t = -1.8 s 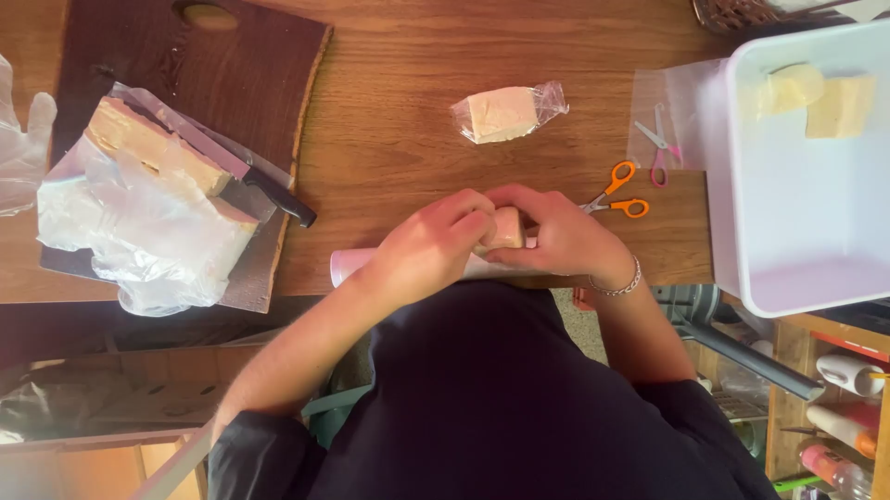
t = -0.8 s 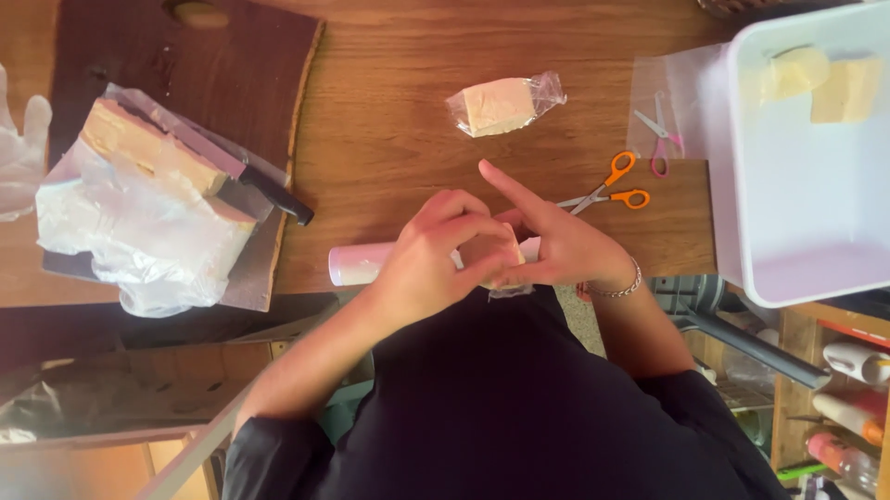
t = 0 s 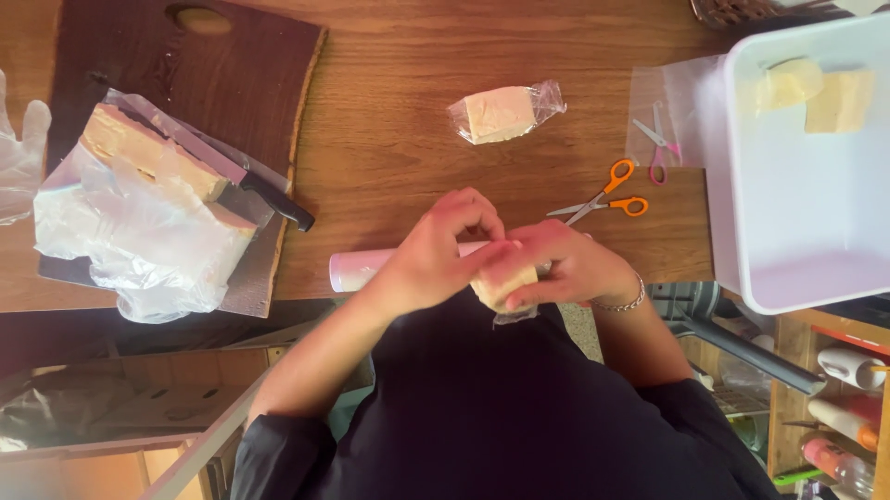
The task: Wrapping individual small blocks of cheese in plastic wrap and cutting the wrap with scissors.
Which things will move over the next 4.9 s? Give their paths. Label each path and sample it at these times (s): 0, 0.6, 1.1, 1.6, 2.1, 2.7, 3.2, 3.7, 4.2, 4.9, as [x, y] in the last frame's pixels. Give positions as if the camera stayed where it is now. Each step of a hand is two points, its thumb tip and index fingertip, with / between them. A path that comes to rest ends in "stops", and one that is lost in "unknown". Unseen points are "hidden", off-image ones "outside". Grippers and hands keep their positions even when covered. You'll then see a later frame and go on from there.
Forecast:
small cheese block in plastic wrap: [505, 278] [514, 258] [504, 257] [502, 243] [499, 246] [504, 253] [511, 254] [501, 224] [491, 196] [492, 210]
left hand: [506, 249]/[497, 247] [480, 264]/[485, 264] [466, 260]/[462, 261] [480, 255]/[470, 244] [480, 258]/[482, 252] [494, 239]/[478, 238] [492, 302]/[503, 225] [503, 265]/[473, 170] [452, 215]/[453, 206] [463, 224]/[467, 220]
right hand: [495, 322]/[475, 290] [495, 288]/[484, 240] [485, 278]/[479, 246] [489, 274]/[485, 193] [490, 277]/[487, 205] [494, 285]/[487, 222] [504, 291]/[499, 235] [502, 201]/[487, 182] [509, 190]/[492, 151] [510, 165]/[494, 184]

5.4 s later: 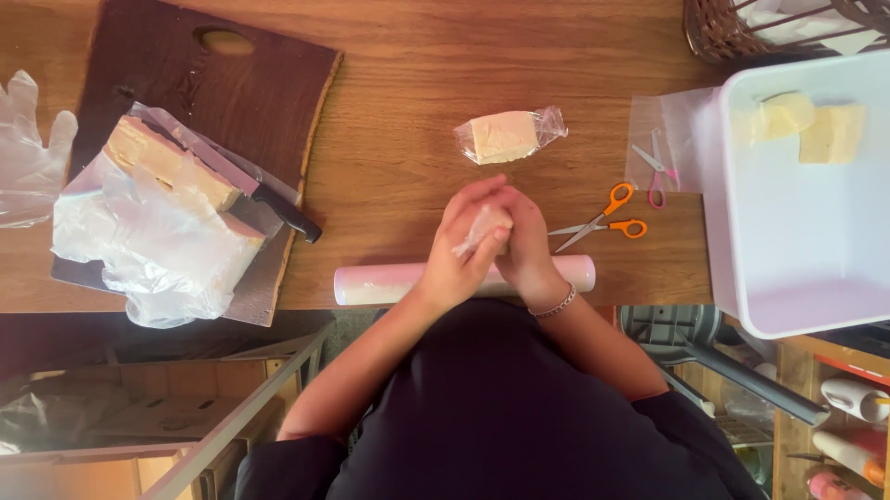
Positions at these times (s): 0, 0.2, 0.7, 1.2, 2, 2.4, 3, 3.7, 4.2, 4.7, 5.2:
small cheese block in plastic wrap: [491, 228] [493, 239] [471, 234] [464, 244] [471, 238] [461, 241] [473, 248] [485, 274] [465, 263] [468, 239] [472, 256]
left hand: [505, 225]/[511, 208] [502, 231]/[521, 233] [452, 191]/[486, 216] [499, 265]/[488, 189] [436, 204]/[471, 193] [426, 203]/[465, 213] [449, 215]/[452, 203] [450, 228]/[457, 229] [441, 218]/[441, 192] [495, 256]/[472, 216] [490, 256]/[482, 242]
right hand: [507, 191]/[496, 203] [496, 185]/[479, 205] [455, 267]/[463, 198] [455, 269]/[465, 238] [453, 246]/[468, 200] [448, 263]/[456, 224] [458, 255]/[465, 207] [464, 271]/[449, 254] [481, 233]/[446, 238] [485, 202]/[463, 206] [471, 212]/[467, 243]

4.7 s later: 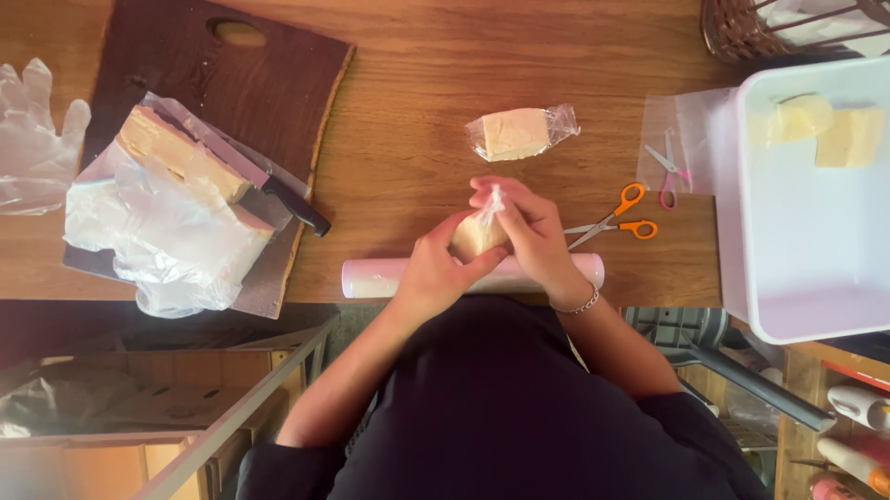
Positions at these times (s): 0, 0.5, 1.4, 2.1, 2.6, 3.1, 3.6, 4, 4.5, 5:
small cheese block in plastic wrap: [478, 236] [483, 253] [461, 252] [450, 248] [463, 232] [484, 237] [465, 216] [496, 227] [448, 201] [503, 205]
left hand: [506, 253]/[483, 213] [500, 253]/[493, 239] [491, 254]/[457, 235] [408, 207]/[440, 188] [428, 187]/[461, 182] [459, 209]/[471, 197] [433, 200]/[439, 180] [473, 214]/[481, 192] [398, 194]/[432, 159] [446, 210]/[460, 190]
right hand: [498, 199]/[475, 203] [484, 208]/[479, 240] [478, 222]/[481, 234] [436, 315]/[451, 209] [442, 289]/[473, 163] [475, 221]/[460, 202] [567, 224]/[539, 162] [563, 250]/[519, 178] [457, 268]/[490, 181] [537, 202]/[538, 156]

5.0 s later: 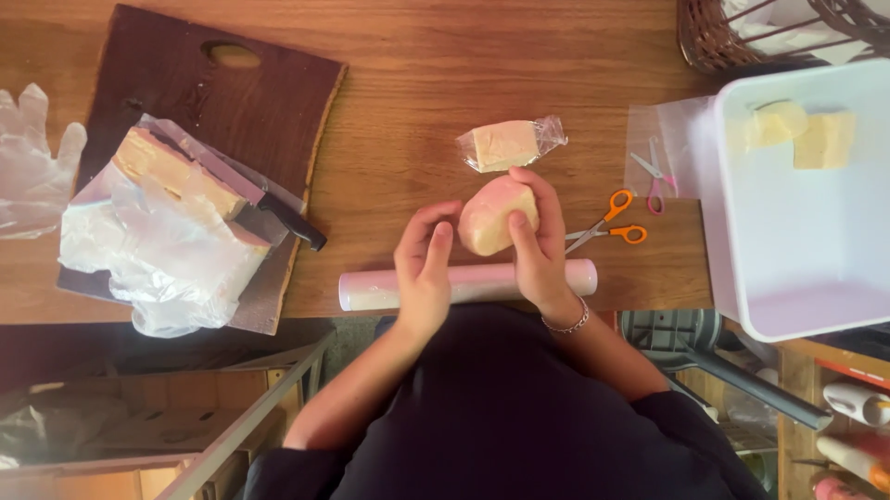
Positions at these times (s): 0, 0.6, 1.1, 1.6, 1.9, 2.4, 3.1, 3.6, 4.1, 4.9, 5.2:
left hand: [441, 222]/[455, 202] [491, 268]/[441, 187] [486, 216]/[467, 181] [476, 222]/[480, 192] [477, 219]/[482, 190] [506, 231]/[481, 188] [482, 218]/[480, 200] [452, 208]/[459, 190] [450, 216]/[453, 211] [444, 241]/[453, 224] [461, 251]/[469, 240]
right hand: [530, 211]/[529, 168] [492, 220]/[492, 173] [487, 211]/[494, 171] [481, 206]/[479, 154] [484, 198]/[474, 166] [534, 178]/[490, 181] [509, 198]/[490, 194] [485, 231]/[498, 194] [505, 199]/[511, 181] [492, 216]/[505, 188] [492, 216]/[506, 187]

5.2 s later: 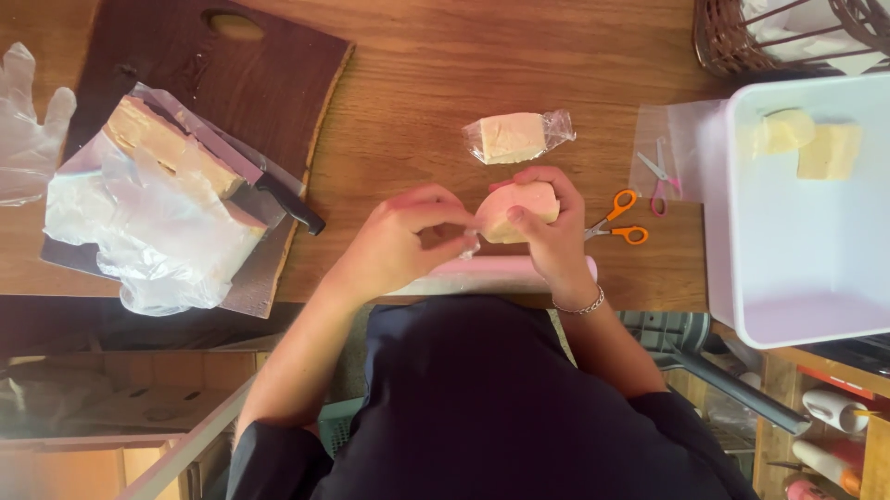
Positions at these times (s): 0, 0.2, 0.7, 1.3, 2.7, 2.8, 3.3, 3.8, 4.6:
small cheese block in plastic wrap: [517, 211] [517, 211] [511, 216] [518, 209] [507, 217] [510, 217] [504, 228] [474, 230] [472, 226]
left hand: [469, 241]/[478, 230] [456, 210]/[461, 214] [450, 215]/[453, 215] [457, 212]/[462, 208] [415, 201]/[431, 210] [402, 190]/[425, 195] [475, 236]/[465, 228] [460, 217]/[466, 221] [466, 212]/[467, 219]
right hand: [503, 207]/[518, 178] [503, 206]/[514, 180] [489, 217]/[506, 186] [502, 201]/[514, 175] [495, 204]/[503, 182] [504, 201]/[504, 183] [499, 202]/[484, 192] [506, 197]/[489, 169] [466, 220]/[472, 214]

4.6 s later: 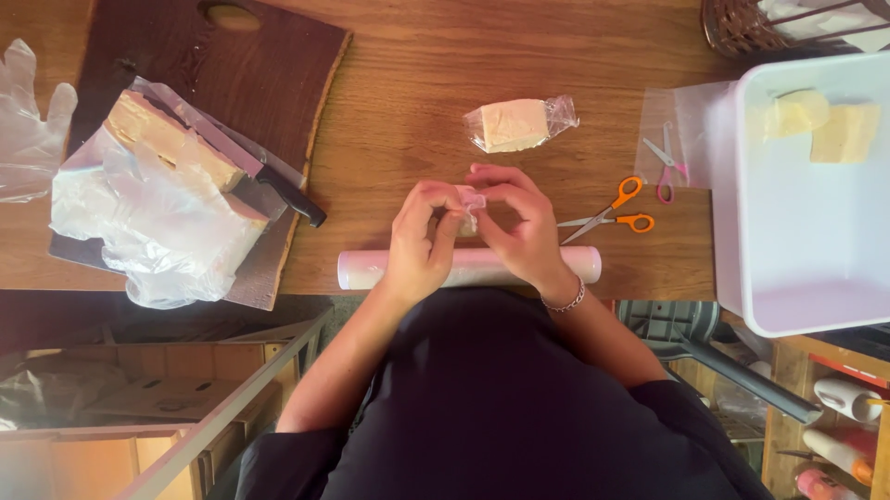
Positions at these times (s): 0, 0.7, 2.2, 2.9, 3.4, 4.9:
small cheese block in plastic wrap: [470, 217] [468, 214] [480, 213] [562, 178] [602, 196] [556, 204]
left hand: [463, 203]/[465, 209] [442, 204]/[446, 212] [461, 204]/[460, 208] [487, 173]/[497, 133] [597, 145]/[617, 144] [560, 173]/[568, 155]
right hand: [465, 210]/[471, 205] [488, 197]/[485, 209] [498, 201]/[499, 210] [566, 195]/[574, 147] [580, 208]/[601, 145] [538, 215]/[539, 176]

